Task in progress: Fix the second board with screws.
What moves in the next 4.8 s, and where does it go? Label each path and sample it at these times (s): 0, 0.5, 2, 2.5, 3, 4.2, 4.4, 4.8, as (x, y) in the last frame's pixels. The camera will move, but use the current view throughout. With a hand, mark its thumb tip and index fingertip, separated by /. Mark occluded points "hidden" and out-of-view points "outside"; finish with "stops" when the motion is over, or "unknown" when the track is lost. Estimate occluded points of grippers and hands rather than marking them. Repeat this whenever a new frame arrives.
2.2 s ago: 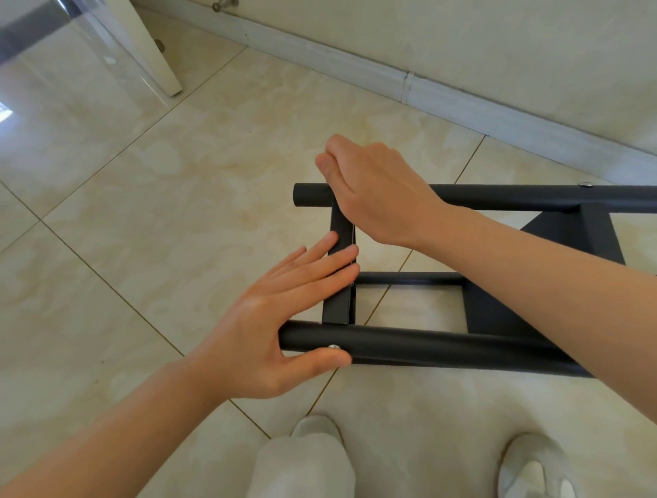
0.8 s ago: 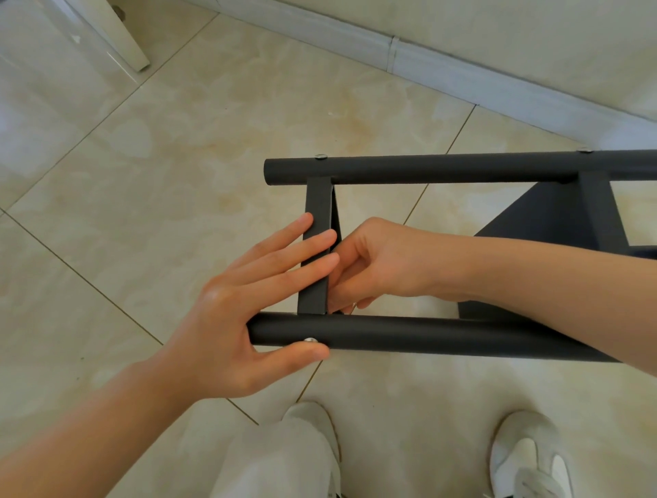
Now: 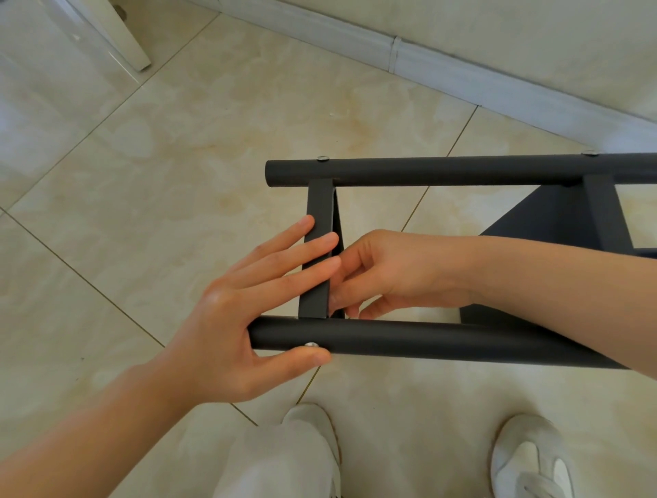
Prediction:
left hand: (333, 334)/(330, 251) (333, 334)/(330, 251) (334, 338)/(332, 258) (334, 335)/(332, 255) (337, 331)/(330, 254) (341, 326)/(330, 254) stops
right hand: (324, 303)/(316, 311) (316, 308)/(310, 325) (313, 312)/(323, 322) (315, 310)/(312, 324) (315, 310)/(312, 326) (318, 308)/(312, 326) (318, 309)/(304, 322) (318, 307)/(311, 323)

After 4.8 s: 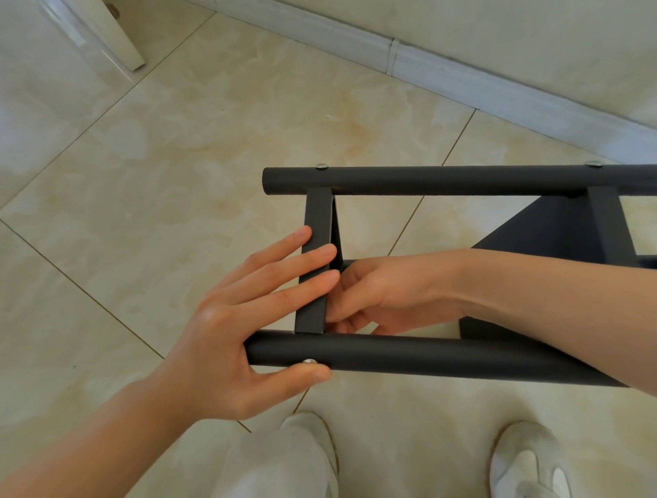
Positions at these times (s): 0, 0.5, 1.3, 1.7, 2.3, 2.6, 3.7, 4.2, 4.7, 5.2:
black three-tier metal shelf rack: (538, 244) (547, 236) (595, 364) (625, 324) hidden hidden hidden hidden hidden hidden
left hand: (339, 341)/(329, 266) (329, 359)/(329, 267) (321, 315)/(302, 257) (345, 229)/(324, 164) unknown
right hand: (316, 319)/(309, 335) (346, 318)/(322, 326) (423, 311)/(381, 283) (483, 255)/(432, 244) unknown

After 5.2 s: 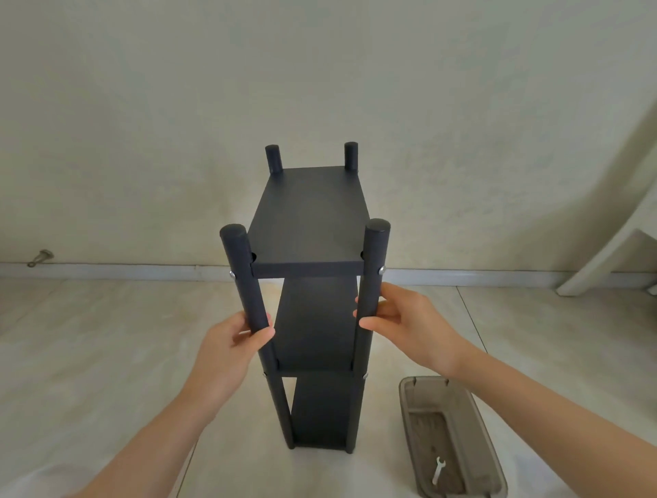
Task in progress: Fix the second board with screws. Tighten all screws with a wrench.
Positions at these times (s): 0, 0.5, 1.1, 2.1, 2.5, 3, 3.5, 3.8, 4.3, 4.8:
black three-tier metal shelf rack: (315, 323) (309, 308) (297, 305) (327, 292) (331, 292) (343, 295) (344, 290) (348, 288) stops
small silver wrench: (438, 470) (438, 470) (438, 470) (438, 470) (438, 470) (438, 470) (438, 470) (394, 467) (400, 431) (407, 394)
translucent gray plastic bin: (450, 438) (450, 438) (450, 438) (450, 438) (450, 438) (450, 438) (411, 434) (419, 442) stops
left hand: (272, 325)/(274, 318) (261, 262)/(262, 256) (241, 254)/(241, 245) (322, 274)/(319, 245) (320, 269)/(320, 242) (327, 267)/(334, 251) (333, 265)/(339, 247) (336, 266)/(342, 252) (330, 265)/(342, 260) (329, 263)/(338, 260)
right hand: (363, 318)/(357, 304) (352, 269)/(344, 250) (319, 250)/(316, 231) (338, 225)/(335, 232) (400, 361)/(405, 365) (406, 438)/(410, 432) (404, 448)/(407, 452) (394, 478)/(403, 473) (402, 465)/(396, 471) (403, 461)/(398, 465)

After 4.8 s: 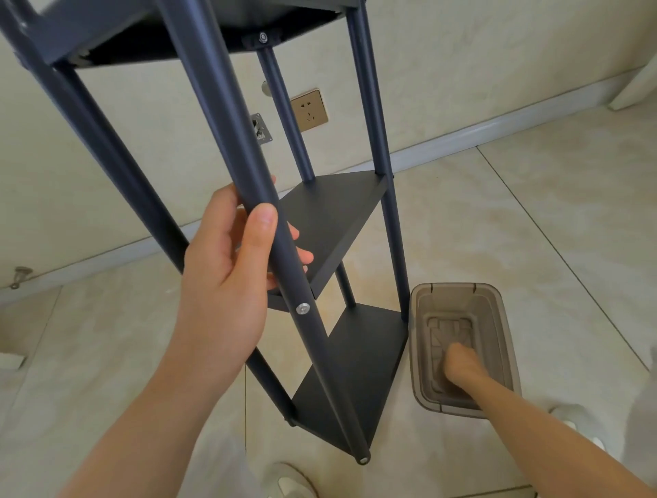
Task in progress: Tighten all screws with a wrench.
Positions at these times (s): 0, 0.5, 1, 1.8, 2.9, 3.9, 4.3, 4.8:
black three-tier metal shelf rack: (305, 224) (286, 238) (272, 259) (305, 337) (332, 325) (302, 350) stops
small silver wrench: (446, 337) (438, 294) hidden (188, 116) (243, 73) (214, 105) (208, 91) (198, 88)
left hand: (259, 199)/(278, 185) (243, 203)/(263, 204) (241, 193)/(259, 209) (197, 229)/(254, 259) (192, 212)/(261, 248) (146, 254)/(239, 275) (152, 248)/(240, 269) (171, 237)/(246, 270)
right hand: (454, 362)/(449, 365) (455, 282)/(454, 269) (355, 175)/(354, 206) (219, 157)/(239, 196) (257, 103)/(242, 127) (218, 132)/(200, 146) (227, 124)/(215, 160) (207, 114)/(213, 167)

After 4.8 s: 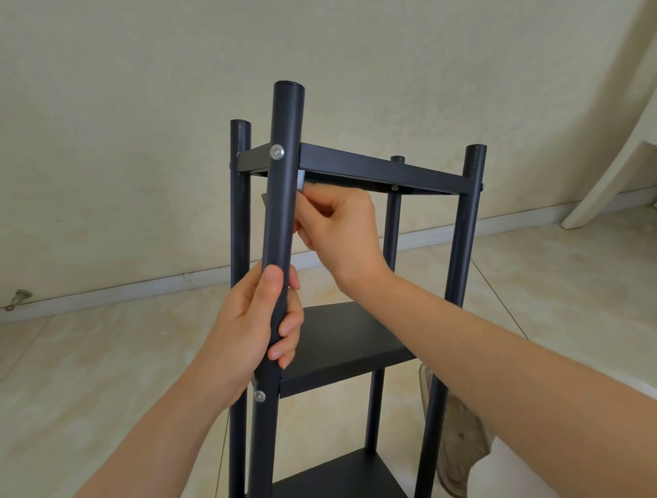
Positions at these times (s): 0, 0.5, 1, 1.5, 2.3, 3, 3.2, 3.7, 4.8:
small silver wrench: (301, 182) (296, 179) (300, 184) (301, 179) (315, 189) (309, 181) (308, 179) (303, 174) (375, 232)
left hand: (278, 257)/(302, 290) (275, 257)/(298, 289) (275, 261)/(300, 291) (281, 257)/(304, 288) (283, 256)/(306, 287) (284, 256)/(307, 289) (284, 257)/(307, 288) (287, 257)/(311, 289) (295, 272)/(286, 281)
right hand: (296, 194)/(290, 223) (287, 192)/(286, 228) (298, 204)/(306, 231) (297, 193)/(300, 232) (307, 199)/(307, 232) (304, 195)/(304, 225) (304, 194)/(305, 222) (297, 190)/(288, 217) (370, 245)/(371, 261)

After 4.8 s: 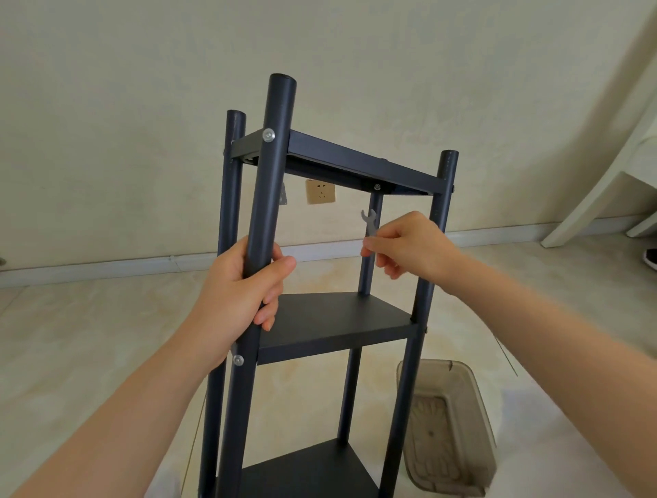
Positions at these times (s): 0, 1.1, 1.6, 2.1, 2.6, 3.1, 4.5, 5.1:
black three-tier metal shelf rack: (323, 320) (305, 295) (303, 297) (296, 315) (293, 322) (294, 317) (355, 325) (366, 331)
small silver wrench: (371, 227) (406, 205) (375, 195) (340, 215) (314, 220) (310, 208) (339, 189) (324, 175)
left hand: (292, 257)/(283, 264) (231, 229)/(226, 244) (201, 234)/(199, 246) (191, 242)/(187, 249) (214, 262)/(169, 230) (317, 258)/(346, 290) (295, 233)/(328, 283) (290, 231)/(324, 290)
right hand: (365, 239)/(364, 255) (391, 219)/(386, 233) (357, 213)/(356, 231) (325, 240)/(324, 256) (300, 249)/(299, 270) (300, 231)/(298, 251) (339, 203)/(322, 227) (327, 188)/(330, 219)

